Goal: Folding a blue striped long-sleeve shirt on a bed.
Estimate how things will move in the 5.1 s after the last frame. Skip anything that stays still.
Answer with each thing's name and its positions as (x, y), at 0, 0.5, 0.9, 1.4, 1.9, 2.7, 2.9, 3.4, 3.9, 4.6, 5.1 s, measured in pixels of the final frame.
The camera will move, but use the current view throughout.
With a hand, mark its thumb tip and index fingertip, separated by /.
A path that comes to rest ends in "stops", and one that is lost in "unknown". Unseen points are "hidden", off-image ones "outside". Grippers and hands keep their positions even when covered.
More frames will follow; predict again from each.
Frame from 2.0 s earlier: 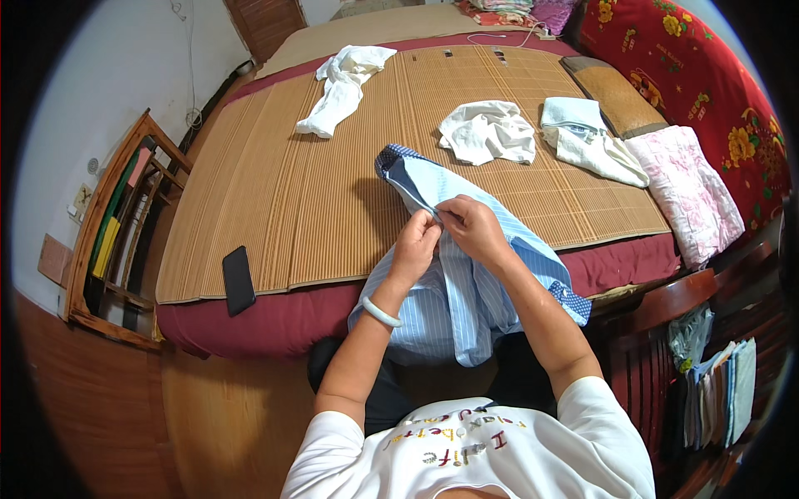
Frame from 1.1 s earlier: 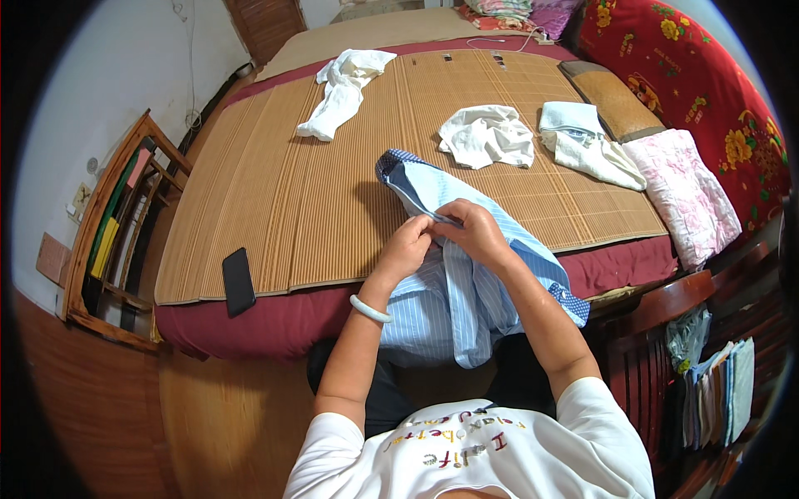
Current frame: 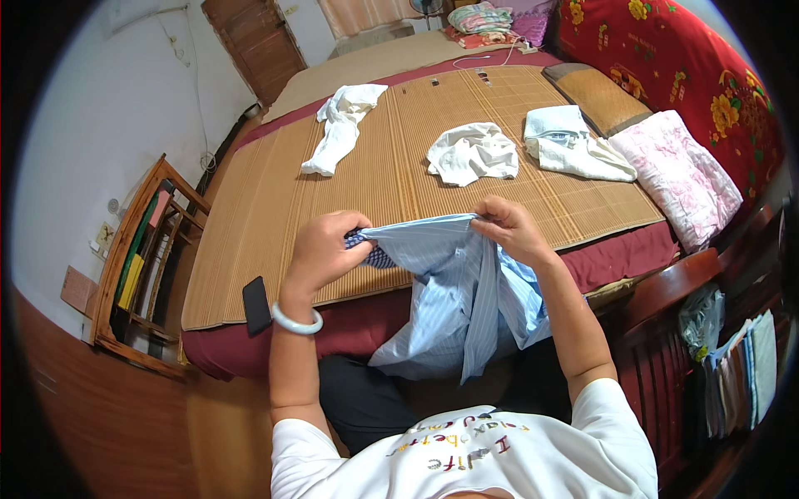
blue striped long-sleeve shirt: (456, 284) (440, 304) (433, 307) (419, 302) (427, 304) (426, 304) (427, 316) (424, 293) stops
left hand: (373, 242)/(366, 231) (376, 269)/(367, 254) (406, 264)/(400, 262) (356, 239)/(356, 244) (358, 234)/(361, 235) (348, 238)/(350, 239) (337, 257)/(338, 258) (340, 270)/(338, 274) (340, 278)/(336, 282) stops
right hand: (471, 224)/(473, 224) (418, 261)/(420, 261) (421, 273)/(420, 257) (491, 297)/(478, 269) (480, 369)/(475, 359) (514, 347)/(513, 334) (570, 328)/(569, 309) (537, 208)/(540, 195) (530, 230)/(539, 222) (526, 218)/(533, 219) (525, 234)/(534, 229)

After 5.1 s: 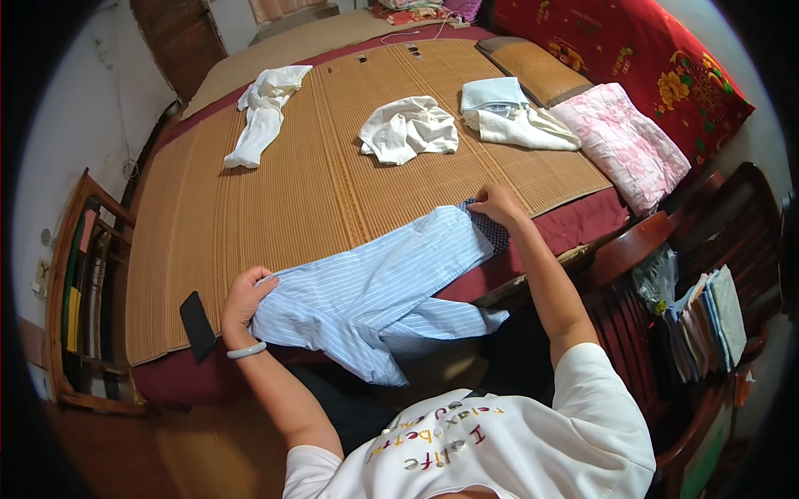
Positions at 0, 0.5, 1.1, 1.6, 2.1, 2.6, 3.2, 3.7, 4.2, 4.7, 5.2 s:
blue striped long-sleeve shirt: (372, 287) (370, 269) (370, 264) (373, 282) (337, 291) (336, 285) (335, 288) (380, 298) stops
left hand: (277, 280)/(274, 284) (265, 263)/(265, 267) (264, 253)/(265, 259) (284, 262)/(275, 263) (418, 263)/(413, 251) (418, 264)/(413, 257) (422, 266)/(414, 260) (394, 249)/(382, 243) (358, 235)/(348, 221) (362, 241)/(351, 230) (365, 243)/(354, 231)
right hand: (470, 208)/(479, 203) (490, 173)/(493, 168) (506, 168)/(507, 157) (491, 175)/(497, 154) (435, 254)/(433, 227) (439, 252)/(431, 228) (438, 248)/(436, 230) (436, 266)/(438, 214) (432, 251)/(442, 200) (440, 240)/(455, 230) (448, 238)/(463, 232)

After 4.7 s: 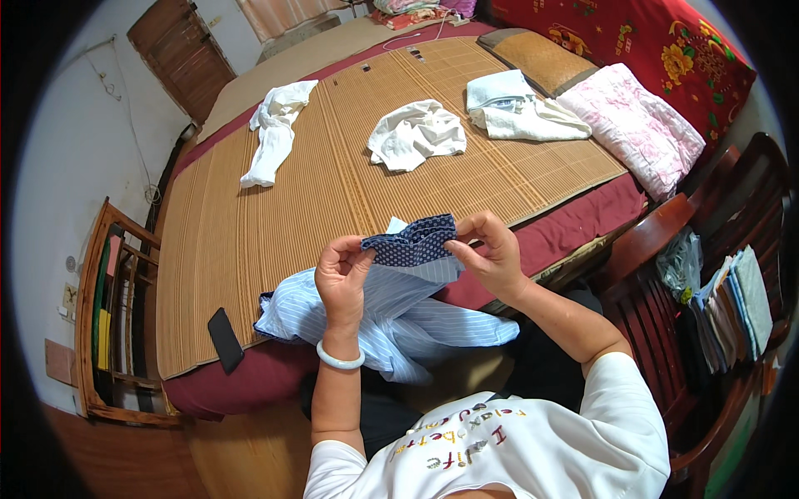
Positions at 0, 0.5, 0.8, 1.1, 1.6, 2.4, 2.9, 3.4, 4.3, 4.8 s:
blue striped long-sleeve shirt: (390, 302) (387, 302) (388, 305) (390, 309) (371, 315) (334, 319) (320, 344) (319, 354) (307, 362) (337, 325)
left hand: (372, 252)/(360, 242) (374, 254)/(362, 243) (370, 253)/(358, 244) (389, 262)/(364, 229) (355, 248)/(348, 241) (165, 311)/(165, 304) (147, 375)/(149, 369) (149, 376)/(154, 371) (153, 391)/(156, 384) (151, 365)/(151, 355)
right hand: (448, 245)/(462, 234) (455, 243)/(468, 236) (456, 240)/(467, 229) (447, 252)/(452, 242) (428, 315)/(429, 311) (428, 387)/(427, 365) (523, 303)/(519, 264) (498, 327)/(487, 309) (439, 380)/(437, 372) (503, 196)/(495, 183)

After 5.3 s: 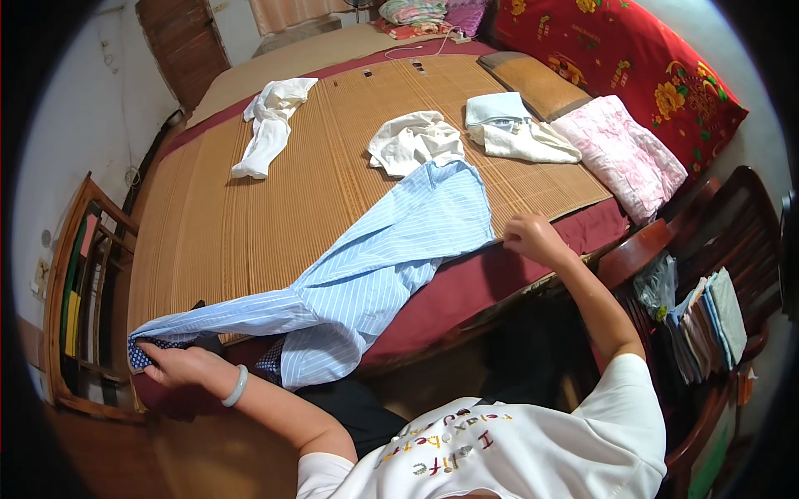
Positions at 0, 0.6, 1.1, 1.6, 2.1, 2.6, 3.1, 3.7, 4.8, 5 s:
blue striped long-sleeve shirt: (356, 274) (360, 270) (391, 272) (379, 273) (378, 275) (377, 274) (375, 273) (392, 255) (393, 255) (403, 261)
left hand: (136, 342)/(133, 339) (135, 339)/(134, 335) (142, 320)/(141, 313) (141, 320)/(141, 313) (141, 320)/(141, 313) (142, 319)/(142, 311) (144, 316)/(143, 308) (91, 248)/(97, 248) unknown
right hand: (508, 242)/(511, 238) (492, 247)/(492, 237) (552, 244)/(549, 240) (487, 224)/(482, 215) (484, 233)/(483, 221) (483, 231)/(483, 223) (481, 228)/(481, 223) (558, 141)/(554, 132) (587, 126)/(573, 122) (633, 151)/(619, 128)

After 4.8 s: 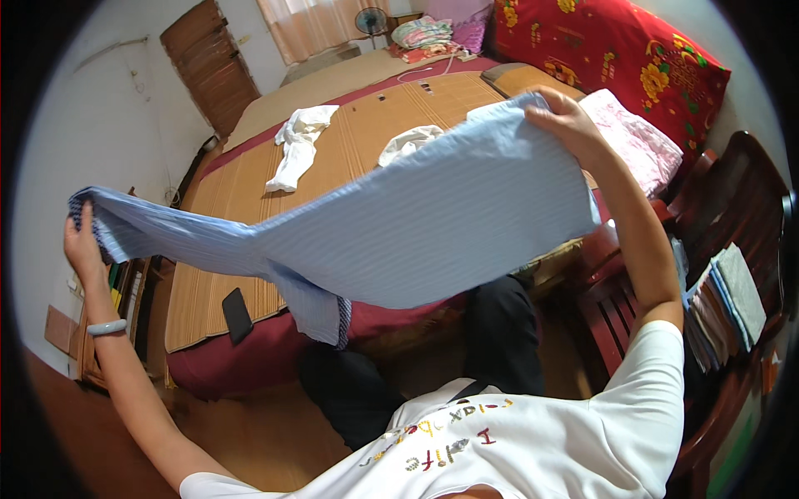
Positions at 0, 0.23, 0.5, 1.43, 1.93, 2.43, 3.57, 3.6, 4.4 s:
blue striped long-sleeve shirt: (387, 237) (387, 236) (388, 268) (313, 187) (329, 255) (376, 243) (396, 246) stops
left hand: (85, 205)/(90, 204) (108, 212)/(111, 205) (118, 219)/(122, 212) (179, 324)/(175, 310) (307, 375)/(304, 363) (374, 389)/(375, 381) (455, 289)/(457, 281) (441, 267)/(442, 260) (361, 250)/(343, 229)
right hand: (522, 110)/(517, 110) (575, 122)/(565, 107) (588, 136)/(581, 124) (461, 162)/(458, 153) (462, 182)/(461, 179) (521, 225)/(515, 221) (481, 206)/(488, 186) (481, 206)/(488, 186) (446, 221)/(450, 201)

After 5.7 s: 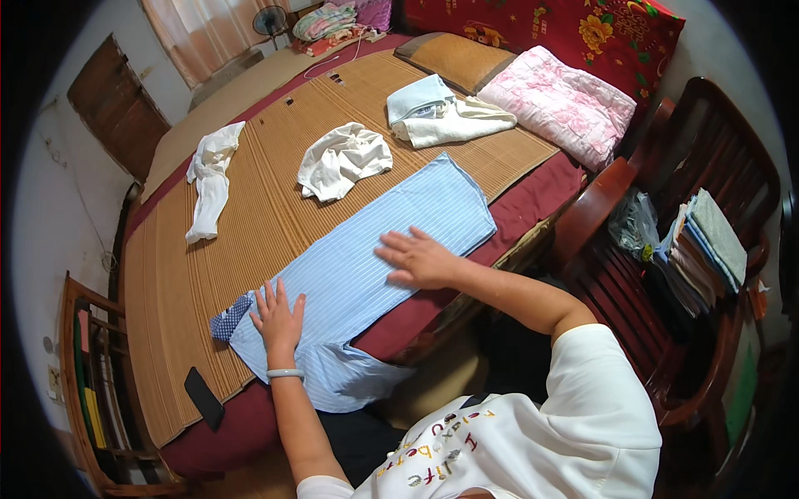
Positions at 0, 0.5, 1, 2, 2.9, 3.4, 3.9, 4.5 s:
right hand: (391, 280)/(380, 250) (433, 219)/(441, 192) (384, 226)/(384, 200) unknown

